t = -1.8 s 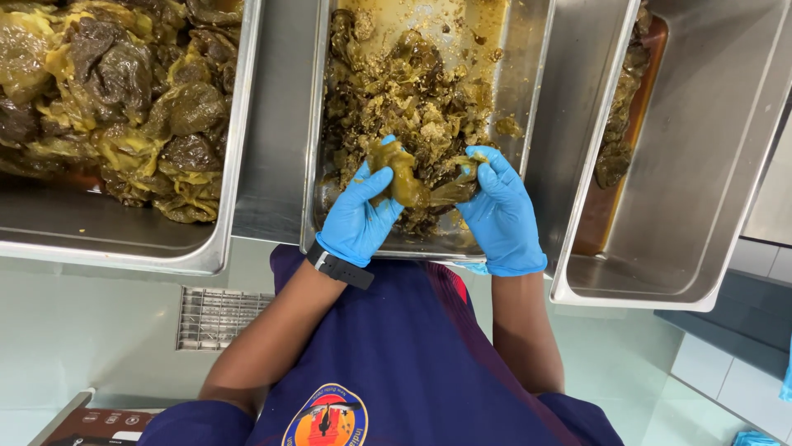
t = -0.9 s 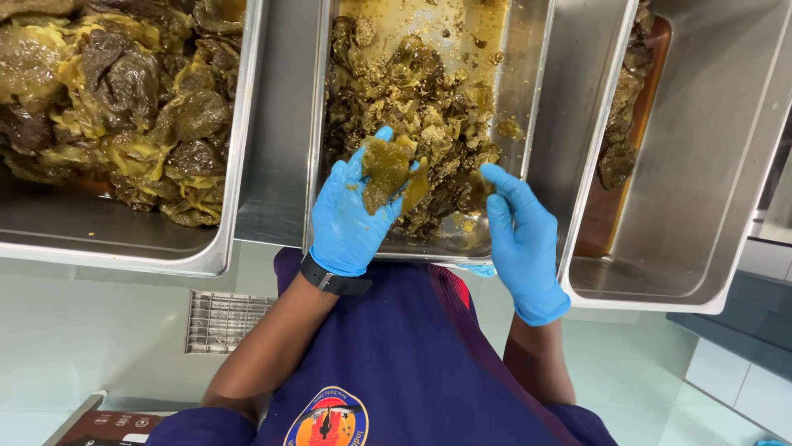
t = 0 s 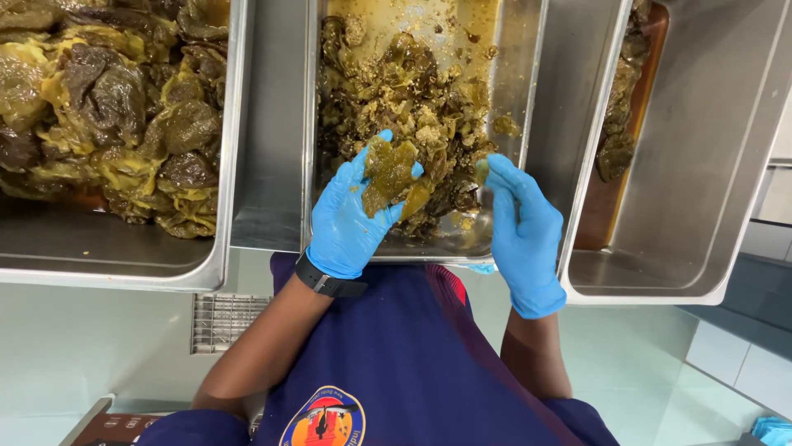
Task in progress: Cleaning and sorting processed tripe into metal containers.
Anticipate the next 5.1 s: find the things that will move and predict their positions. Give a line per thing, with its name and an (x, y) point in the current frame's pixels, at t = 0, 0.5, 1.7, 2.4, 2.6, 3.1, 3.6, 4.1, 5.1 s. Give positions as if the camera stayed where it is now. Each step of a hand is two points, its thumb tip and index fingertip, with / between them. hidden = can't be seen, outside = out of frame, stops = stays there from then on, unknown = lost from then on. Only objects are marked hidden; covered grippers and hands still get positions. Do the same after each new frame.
olive-green tripe piece: (391, 173) (384, 173) (412, 209) (400, 198) (399, 201) (402, 193) (400, 187) (411, 184) (400, 194)
left hand: (342, 162)/(386, 136) (344, 164)/(380, 138) (413, 207)/(424, 189) (402, 193)/(415, 192) (408, 198)/(416, 196) (413, 199)/(417, 192) (408, 194)/(415, 186) (411, 192)/(407, 182) (382, 202)/(409, 174)
right hand: (491, 191)/(498, 158) (446, 193)/(463, 151) (421, 184)/(417, 171) (410, 185)/(417, 175) (410, 185)/(416, 176) (420, 183)/(417, 177) (431, 181)/(412, 168) (440, 183)/(429, 176) (449, 172)/(453, 160)

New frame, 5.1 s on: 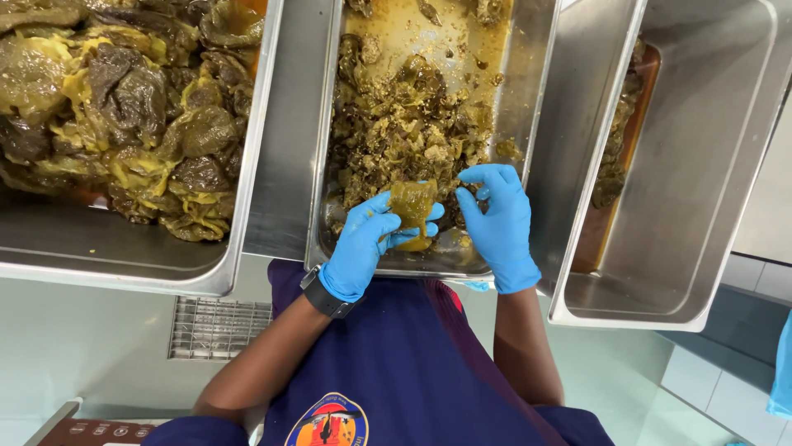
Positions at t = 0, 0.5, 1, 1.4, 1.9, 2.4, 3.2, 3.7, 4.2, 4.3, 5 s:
olive-green tripe piece: (412, 209) (412, 241) (412, 251) (410, 249) (406, 204) (392, 180) (398, 178) (398, 174) (432, 182) (431, 174) hidden
left hand: (396, 216)/(421, 190) (399, 206)/(429, 229) (408, 213)/(427, 232) (410, 211)/(429, 233) (374, 183)/(423, 179) (322, 165)/(394, 140) (356, 176)/(390, 144) (335, 175)/(387, 140) (438, 254)/(416, 169) (412, 236)/(388, 158) (386, 215)/(397, 184)
right hand: (459, 190)/(464, 179) (421, 216)/(415, 198) (420, 214)/(420, 202) (422, 207)/(426, 195) (456, 191)/(454, 178) (450, 209)/(431, 190) (447, 203)/(452, 172) (433, 226)/(435, 196) (488, 179)/(426, 156) (497, 173)/(430, 146) unknown

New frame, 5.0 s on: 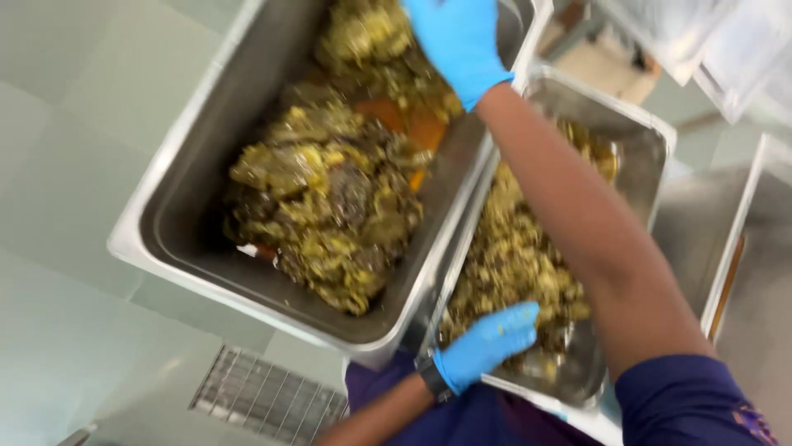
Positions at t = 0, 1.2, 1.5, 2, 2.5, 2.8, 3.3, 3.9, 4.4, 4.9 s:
dark brown-green tripe piece: (785, 369) (785, 369) (785, 369) (785, 369) outside outside outside outside outside outside
left hand: (529, 334)/(533, 306) (453, 327)/(459, 349) (470, 324)/(470, 352) (523, 337)/(509, 322) (594, 377)/(598, 368) (599, 378)/(605, 370) (608, 382)/(614, 375) (604, 395)/(608, 385) (601, 394)/(605, 384) (596, 391)/(600, 382)

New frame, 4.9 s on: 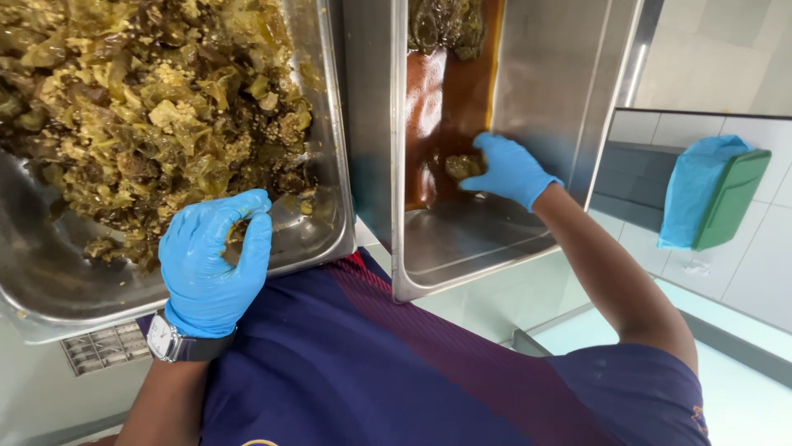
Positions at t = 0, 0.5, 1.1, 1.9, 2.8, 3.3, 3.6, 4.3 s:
dark brown-green tripe piece: (465, 165) (450, 170) (468, 160) (444, 166) (396, 244) (341, 333) (274, 425) hidden
left hand: (264, 215)/(260, 202) (258, 215)/(257, 202) (259, 214)/(258, 198) (247, 219)/(246, 201) (253, 233)/(252, 217) (229, 255)/(234, 237) (187, 271)/(198, 247) (36, 277)/(11, 234)
right hand: (467, 187)/(475, 147) (451, 181)/(464, 157) (471, 174)/(472, 135) (380, 196)/(374, 161) (397, 201)/(390, 190) (463, 186)/(442, 151) (558, 182)/(531, 89) (129, 160)/(87, 81)

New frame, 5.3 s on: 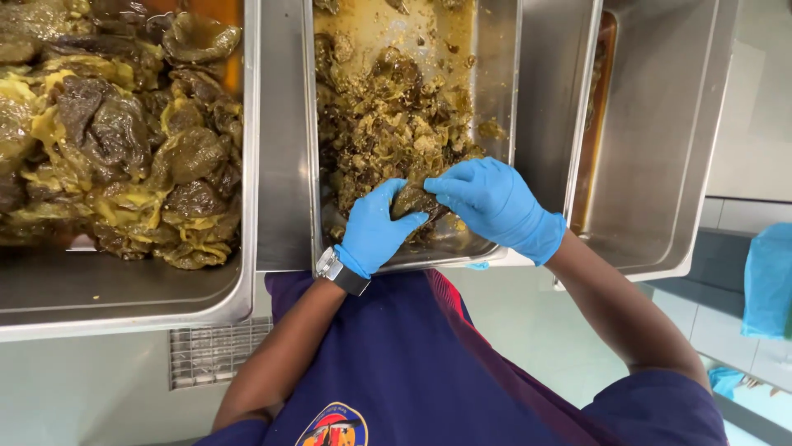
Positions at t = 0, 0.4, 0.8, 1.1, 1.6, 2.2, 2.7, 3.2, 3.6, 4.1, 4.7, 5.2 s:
dark brown-green tripe piece: (417, 198) (420, 204) (417, 204) (422, 208) (427, 213) (430, 219) (434, 231) (439, 244) (433, 243) (434, 242) (442, 251) (436, 245)
left hand: (425, 215)/(407, 184) (428, 225)/(416, 196) (426, 222)/(414, 192) (424, 224)/(416, 192) (426, 231)/(424, 194) (425, 239)/(431, 205) (431, 249)/(442, 186) (436, 251)/(452, 224) (430, 246)/(442, 230) (438, 248)/(439, 231) (436, 247)/(444, 237) (432, 240)/(439, 230)
right hand: (443, 200)/(429, 186) (448, 200)/(434, 192) (453, 189)/(445, 182) (450, 217)/(435, 187) (448, 229)/(438, 192) (443, 236)/(436, 194) (452, 246)/(443, 210) (470, 249)/(458, 229) (470, 245)/(448, 223) (465, 236)/(440, 220) (481, 237)/(439, 235) (479, 228)/(443, 226)

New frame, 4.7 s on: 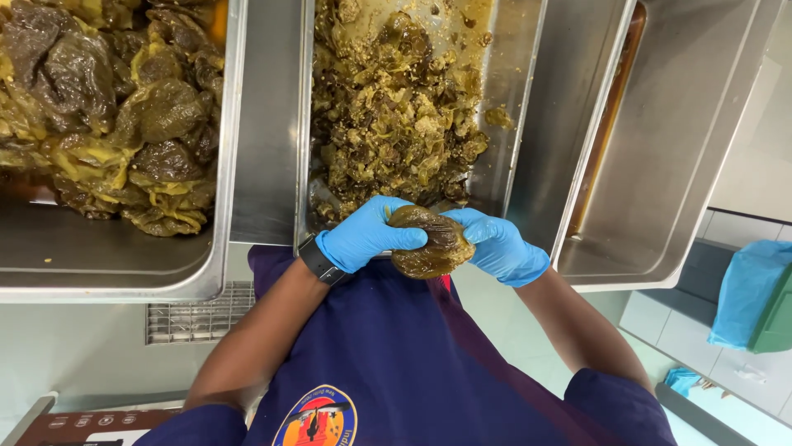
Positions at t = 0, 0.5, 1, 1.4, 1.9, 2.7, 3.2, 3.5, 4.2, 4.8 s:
dark brown-green tripe piece: (429, 242) (424, 235) (433, 231) (429, 226) (423, 207) (409, 201) (392, 185) (390, 183) (391, 196) (392, 195)
left hand: (423, 237)/(433, 227) (419, 229)/(429, 219) (424, 224)/(437, 216) (419, 218)/(432, 209) (421, 211)/(428, 186) (412, 223)/(413, 177) (410, 204)/(392, 163) (408, 202)/(389, 161) (404, 207)/(393, 167) (404, 210)/(392, 166)
right hand: (471, 232)/(429, 224) (470, 221)/(434, 215) (476, 209)/(435, 204) (468, 211)/(445, 202) (480, 193)/(442, 182) (477, 217)/(442, 181) (428, 210)/(431, 169) (414, 213)/(423, 171) (419, 218)/(426, 191) (424, 217)/(425, 195)

